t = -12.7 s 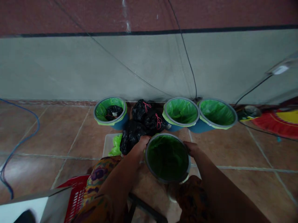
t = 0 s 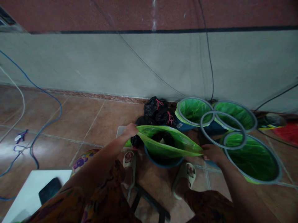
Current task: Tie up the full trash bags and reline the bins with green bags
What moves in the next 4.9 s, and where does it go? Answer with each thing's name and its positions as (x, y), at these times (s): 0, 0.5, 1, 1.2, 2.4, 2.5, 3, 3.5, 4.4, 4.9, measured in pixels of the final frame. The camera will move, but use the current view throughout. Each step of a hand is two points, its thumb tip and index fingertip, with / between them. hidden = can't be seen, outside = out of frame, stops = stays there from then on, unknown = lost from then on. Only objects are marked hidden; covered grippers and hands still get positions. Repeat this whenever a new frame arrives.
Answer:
left hand: (136, 130)/(137, 130) (137, 130)/(137, 130) (140, 127)/(139, 123) (158, 140)/(159, 135) (158, 154)/(162, 153) (158, 155)/(161, 155) (161, 152)/(163, 152) (163, 149)/(165, 152) (166, 148)/(168, 151) (170, 132)/(169, 134)

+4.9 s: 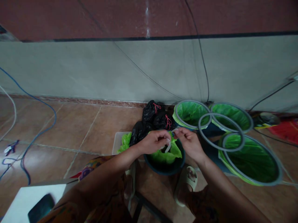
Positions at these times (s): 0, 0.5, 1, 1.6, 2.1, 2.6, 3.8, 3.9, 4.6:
left hand: (169, 139)/(168, 141) (166, 135)/(164, 136) (169, 146)/(171, 142) (154, 129)/(155, 135) (164, 132)/(163, 138) (172, 144)/(174, 146) (169, 144)/(169, 145) unknown
right hand: (174, 131)/(173, 136) (175, 133)/(176, 123) (167, 134)/(169, 142) (186, 152)/(189, 153) (173, 142)/(177, 151) (170, 148)/(170, 152) (173, 148)/(170, 147) (175, 145)/(169, 140) (168, 147)/(165, 146)

